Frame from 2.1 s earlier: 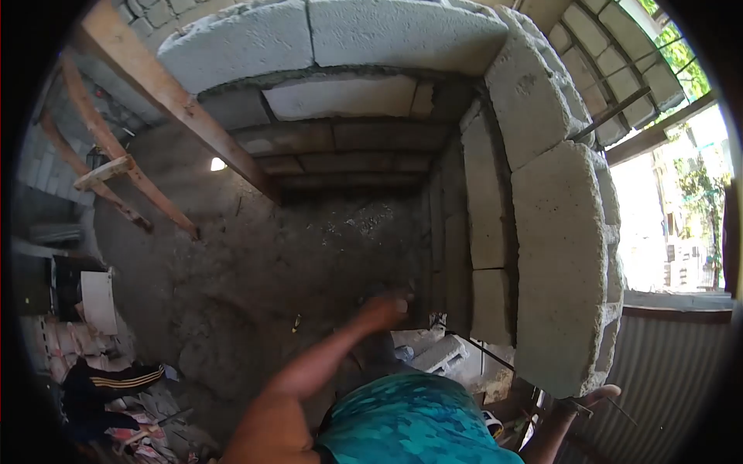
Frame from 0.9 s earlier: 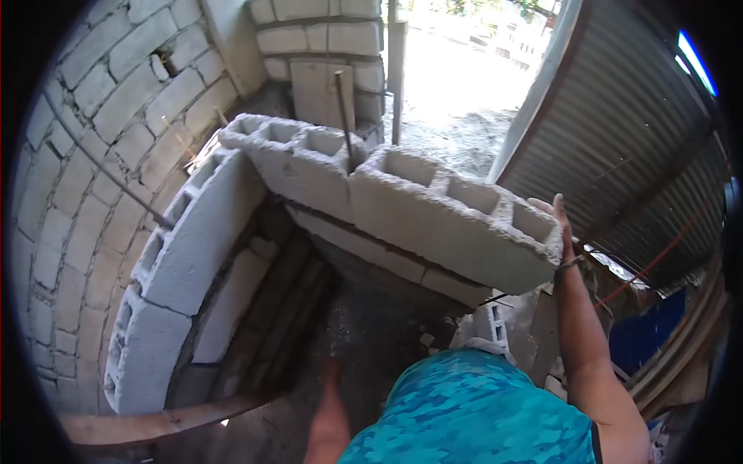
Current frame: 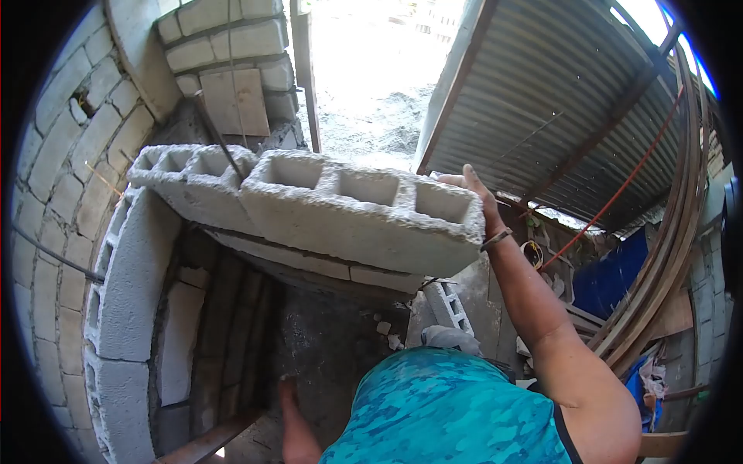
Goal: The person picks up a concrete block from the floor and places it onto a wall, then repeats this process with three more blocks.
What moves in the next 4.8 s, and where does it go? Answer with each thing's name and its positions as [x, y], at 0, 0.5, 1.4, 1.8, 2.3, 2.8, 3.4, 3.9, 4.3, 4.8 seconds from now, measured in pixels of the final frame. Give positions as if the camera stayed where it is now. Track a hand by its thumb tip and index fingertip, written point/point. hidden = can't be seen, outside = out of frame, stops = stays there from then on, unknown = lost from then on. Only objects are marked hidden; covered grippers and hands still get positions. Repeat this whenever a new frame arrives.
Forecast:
left hand: [295, 376]/[293, 375] [351, 400]/[342, 399] [387, 400]/[380, 406] [382, 403]/[373, 407] [385, 399]/[380, 404] [363, 416]/[357, 417] [278, 421]/[277, 421] [293, 426]/[293, 425] [269, 420]/[268, 418] [279, 421]/[278, 420]
right hand: [470, 167]/[440, 183] [503, 179]/[471, 192] [493, 213]/[477, 226] [487, 223]/[472, 236] [487, 233]/[476, 245] [482, 285]/[483, 294] [420, 339]/[427, 341] [395, 341]/[399, 338] [391, 344]/[385, 340] [375, 334]/[383, 336]

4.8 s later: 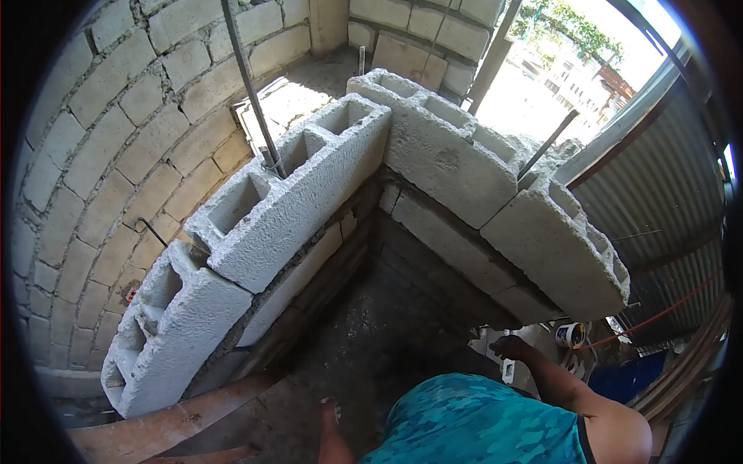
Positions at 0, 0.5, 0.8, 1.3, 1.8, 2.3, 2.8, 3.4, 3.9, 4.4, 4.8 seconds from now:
gray hollow concrete block: [447, 151] [447, 151] [447, 151] [447, 151] [447, 151] [447, 151] [447, 151] [436, 144] [430, 141] stops
left hand: [335, 399]/[329, 396] [343, 370]/[340, 367] [416, 204]/[394, 192] [392, 34]/[347, 28] [366, 29]/[354, 24] [370, 28]/[359, 24] [370, 29]/[359, 27] [368, 32]/[356, 28] [362, 33]/[353, 32] [368, 33]/[358, 31] [370, 34]/[358, 32]
right hand: [491, 349]/[492, 353] [485, 332]/[484, 334] [489, 328]/[487, 333] [503, 287]/[496, 291] [508, 270]/[495, 275] [534, 276]/[516, 278] [540, 75]/[536, 75] [427, 102]/[416, 95] [429, 101]/[414, 96] [427, 97]/[414, 91] [421, 101]/[412, 95]

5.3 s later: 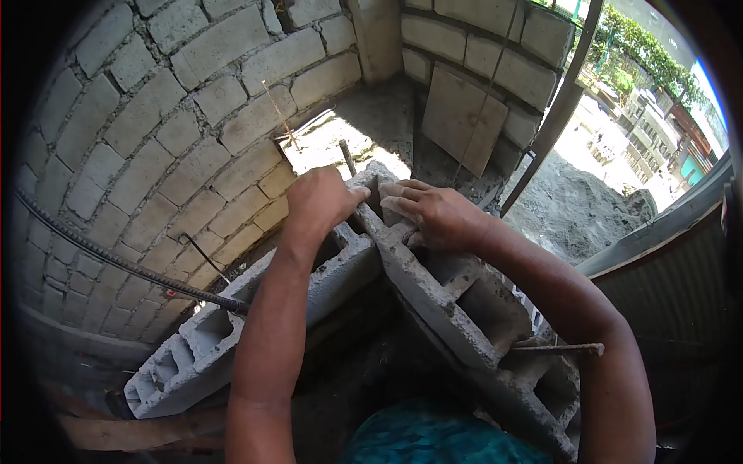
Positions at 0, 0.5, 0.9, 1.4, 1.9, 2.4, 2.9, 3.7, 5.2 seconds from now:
gray hollow concrete block: [441, 273] [440, 275] [432, 260] [430, 256] [423, 253] [424, 261] [427, 264] [428, 263] [446, 285]
left hand: [367, 198]/[330, 177] [378, 159]/[376, 115] [367, 106]/[335, 97] [356, 99]/[344, 101] [377, 137]/[332, 134] [375, 195]/[348, 194] [372, 195]/[348, 197] [377, 196]/[346, 192] [379, 174]/[348, 165]
right hand: [416, 242]/[390, 205] [426, 252]/[432, 196] [437, 257]/[448, 251] [440, 256]/[444, 241] [441, 246]/[447, 235] [438, 251]/[447, 233] [484, 310]/[495, 282] [488, 308]/[493, 292] [587, 334]/[595, 299]

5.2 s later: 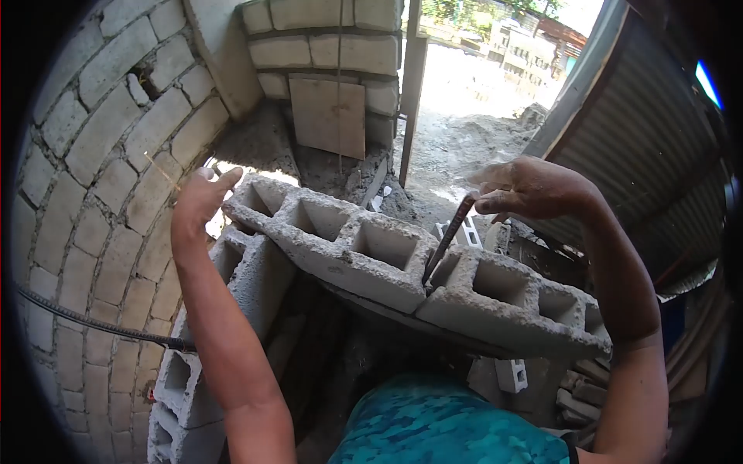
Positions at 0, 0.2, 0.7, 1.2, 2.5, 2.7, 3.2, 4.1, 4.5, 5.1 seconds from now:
gray hollow concrete block: [513, 304] [513, 304] [513, 304] [513, 304] [510, 305] [503, 307] [503, 309] [495, 307] stops
left hand: [244, 175]/[223, 183] [302, 227]/[288, 166] [400, 273]/[380, 211] [461, 313]/[396, 278] [441, 351]/[416, 324] [497, 327]/[442, 313] [518, 300]/[484, 287] [493, 293]/[479, 287] [488, 294]/[479, 292] [497, 276]/[462, 265]
right hand: [476, 205]/[478, 182] [530, 238]/[528, 204] [675, 389]/[667, 362] [649, 367]/[635, 358] [591, 346]/[568, 314] [600, 345]/[574, 316] [598, 344]/[576, 313] [600, 341]/[574, 320] [600, 341]/[576, 317] [594, 344]/[572, 318]

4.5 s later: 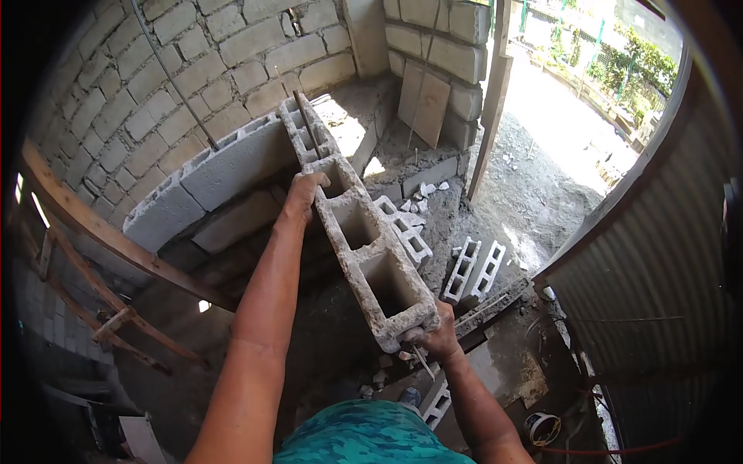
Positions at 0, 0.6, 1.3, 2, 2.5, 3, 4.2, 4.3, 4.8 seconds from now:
gray hollow concrete block: [366, 244] [365, 242] [369, 241] [384, 245] [388, 245] [363, 243] [352, 250] [353, 249] [346, 247]
left hand: [325, 180]/[326, 181] [316, 154]/[323, 155] [310, 150]/[303, 152] [306, 150]/[306, 151] [309, 148]/[307, 151] [308, 149]/[305, 149] [326, 185]/[321, 176] [324, 183]/[322, 178] [327, 179]/[326, 179]
right hand: [403, 339]/[409, 294] [400, 339]/[409, 295] [402, 336]/[414, 292] [425, 336]/[436, 304] [432, 336]/[442, 308] [404, 338]/[418, 286] [407, 337]/[422, 282] [412, 341]/[426, 282] [459, 336]/[458, 305]

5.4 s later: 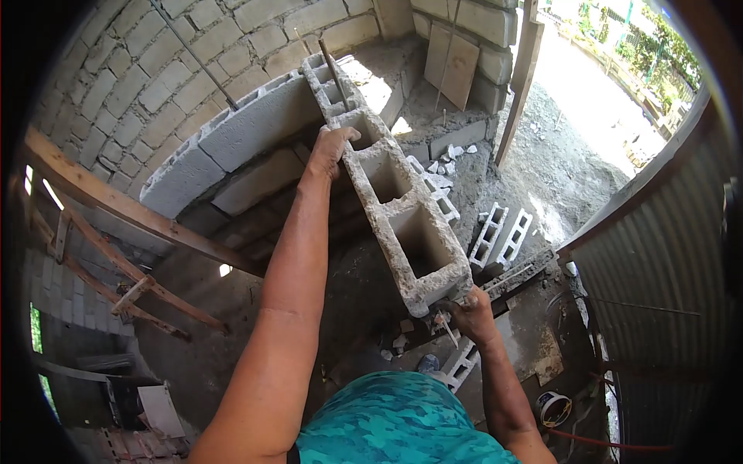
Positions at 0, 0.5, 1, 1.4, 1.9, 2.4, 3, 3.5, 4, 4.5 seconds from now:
gray hollow concrete block: [395, 203] [400, 198] [389, 184] [393, 228] [384, 219] [388, 212] [395, 212] [396, 213] [394, 202] [413, 224]
left hand: [355, 133]/[357, 133] [355, 133]/[350, 133] [354, 132]/[346, 130] [357, 139]/[354, 129] [359, 134]/[365, 137] [359, 136]/[360, 137] [356, 134]/[359, 135] [356, 138]/[356, 134] [328, 166]/[337, 164] [429, 263]/[381, 230]
right hand: [443, 307]/[447, 290] [505, 213]/[499, 219] [305, 187]/[344, 197] [358, 121]/[379, 152] [522, 395]/[521, 401] [490, 416]/[492, 420] [453, 304]/[461, 265] [450, 299]/[456, 262] [447, 303]/[450, 275] [451, 301]/[456, 281]

